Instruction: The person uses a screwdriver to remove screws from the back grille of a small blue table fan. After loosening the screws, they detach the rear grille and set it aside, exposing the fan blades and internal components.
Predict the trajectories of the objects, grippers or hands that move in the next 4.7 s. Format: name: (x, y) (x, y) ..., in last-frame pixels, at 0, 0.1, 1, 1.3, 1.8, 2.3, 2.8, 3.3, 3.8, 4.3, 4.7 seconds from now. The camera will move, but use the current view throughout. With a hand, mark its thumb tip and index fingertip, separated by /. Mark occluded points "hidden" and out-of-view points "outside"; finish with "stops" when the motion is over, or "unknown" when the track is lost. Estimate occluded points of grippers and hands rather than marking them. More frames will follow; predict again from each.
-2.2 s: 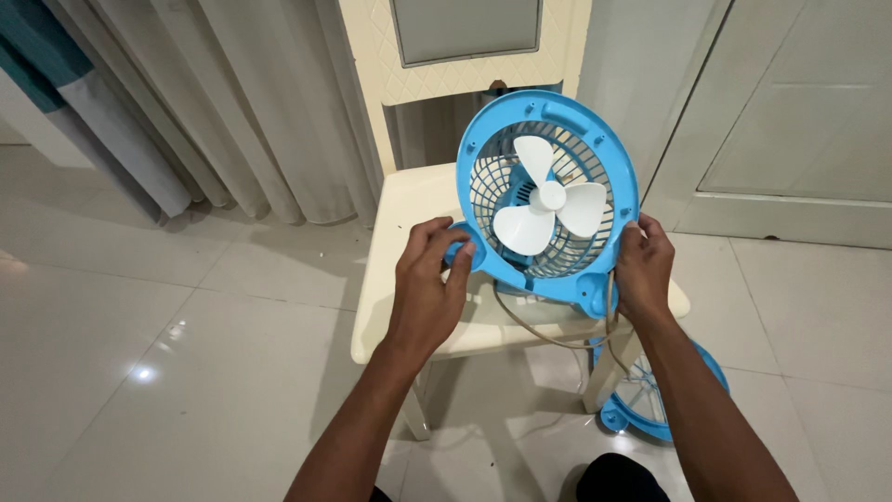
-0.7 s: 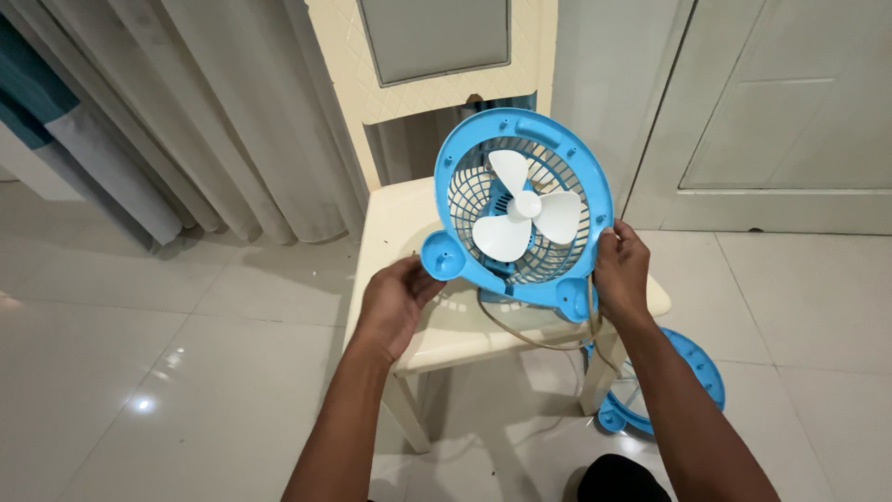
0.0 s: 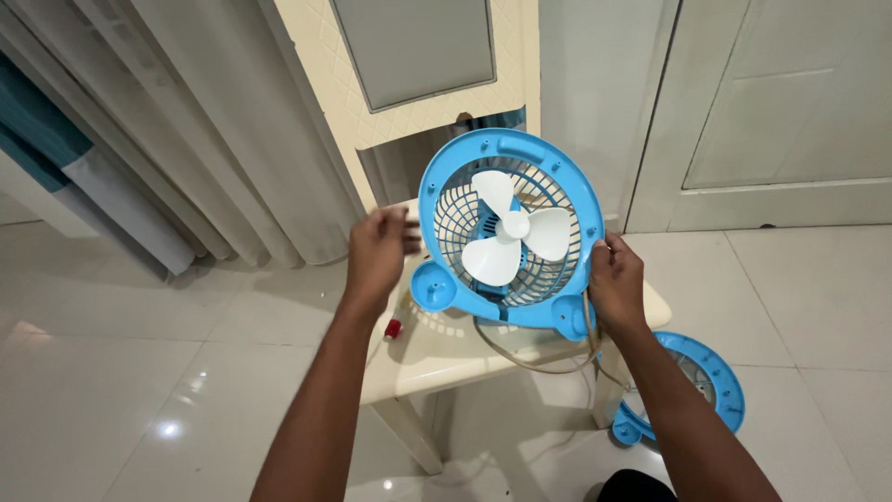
white three-blade propeller: (514, 226) (514, 225) (512, 227) (509, 228) (512, 229) (517, 219) (504, 230) (498, 248) (497, 243) stops
yellow screwdriver with red cap: (399, 318) (399, 318) (399, 318) (399, 318) (399, 318) (394, 302) (373, 290) (355, 285) (379, 286) (378, 286) hidden
left hand: (399, 206)/(413, 211) (416, 180)/(423, 186) (490, 135)/(472, 143) (487, 132)/(474, 133) (406, 161)/(406, 174) (408, 305)/(391, 289) (385, 308)/(372, 281) (377, 314)/(388, 287) (393, 309)/(405, 297) (399, 308)/(408, 294) (418, 316)/(418, 294)
right hand: (596, 241)/(585, 231) (596, 240)/(585, 232) (596, 238)/(584, 226) (596, 241)/(583, 228) (592, 240)/(585, 228) (600, 239)/(596, 226) (597, 235)/(599, 220) (591, 228)/(595, 212) (587, 223)/(593, 207) (597, 243)/(584, 255) (600, 242)/(592, 245)

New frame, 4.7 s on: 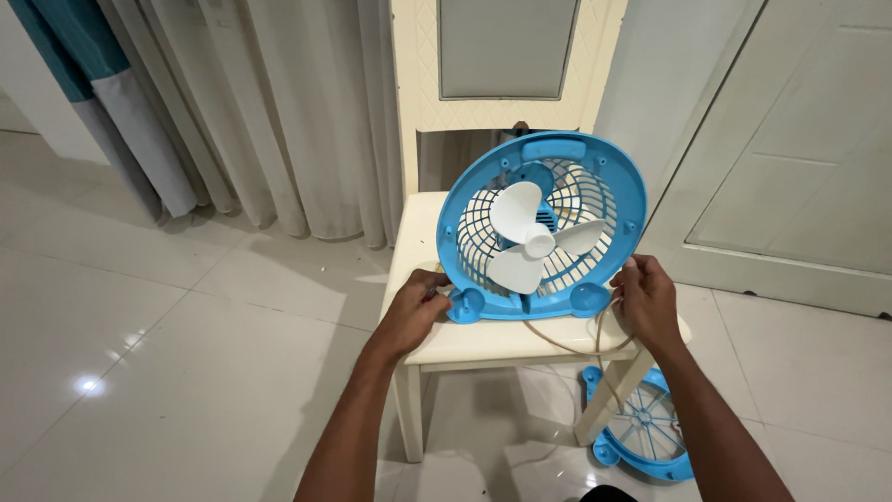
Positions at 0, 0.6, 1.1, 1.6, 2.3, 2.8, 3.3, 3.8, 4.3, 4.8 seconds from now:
left hand: (449, 298)/(449, 279) (478, 310)/(450, 297) (473, 305)/(447, 306) (473, 302)/(447, 303) (472, 298)/(443, 300) (473, 298)/(445, 309) (476, 302)/(444, 296) (477, 302)/(452, 300) (487, 312)/(452, 293) (480, 308)/(455, 297)
right hand: (629, 262)/(619, 264) (602, 255)/(610, 241) (606, 260)/(606, 242) (614, 274)/(608, 272) (569, 231)/(567, 215) (567, 242)/(563, 222) (589, 253)/(586, 226) (597, 294)/(603, 266) (616, 278)/(631, 241) (511, 244)/(544, 208)

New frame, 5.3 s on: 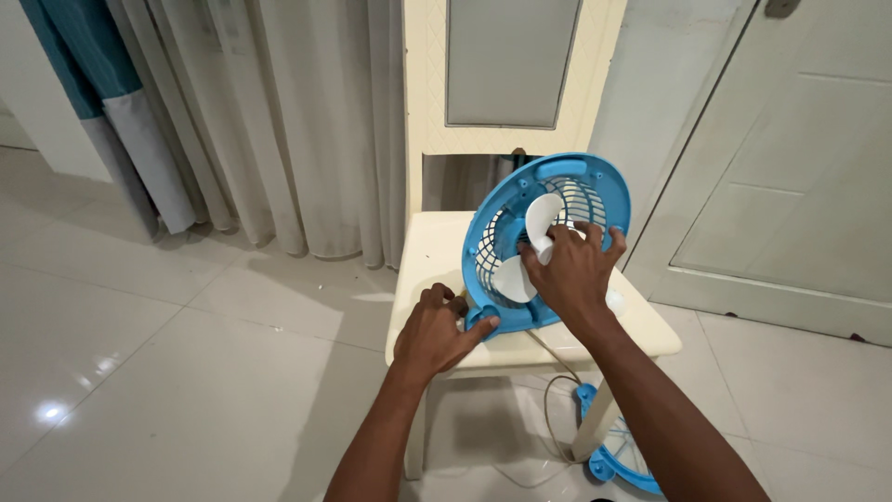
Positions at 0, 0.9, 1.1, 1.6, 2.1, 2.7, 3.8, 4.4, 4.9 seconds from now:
white three-blade propeller: (539, 250) (539, 247) (540, 248) (540, 247) (538, 247) (542, 250) (630, 238) (561, 249) hidden
left hand: (497, 324)/(463, 311) (509, 244)/(486, 174) (499, 227)/(500, 165) (498, 238)/(499, 171) (496, 245)/(499, 173) (490, 238)/(501, 177) (521, 243)/(501, 180) (508, 228)/(496, 182) (507, 235)/(483, 185)
right hand: (524, 249)/(551, 236) (524, 249)/(548, 235) (523, 249)/(547, 231) (520, 248)/(544, 227) (514, 253)/(544, 227) (520, 262)/(543, 234) (614, 247)/(626, 224) (563, 268)/(559, 252) (602, 259)/(597, 244)

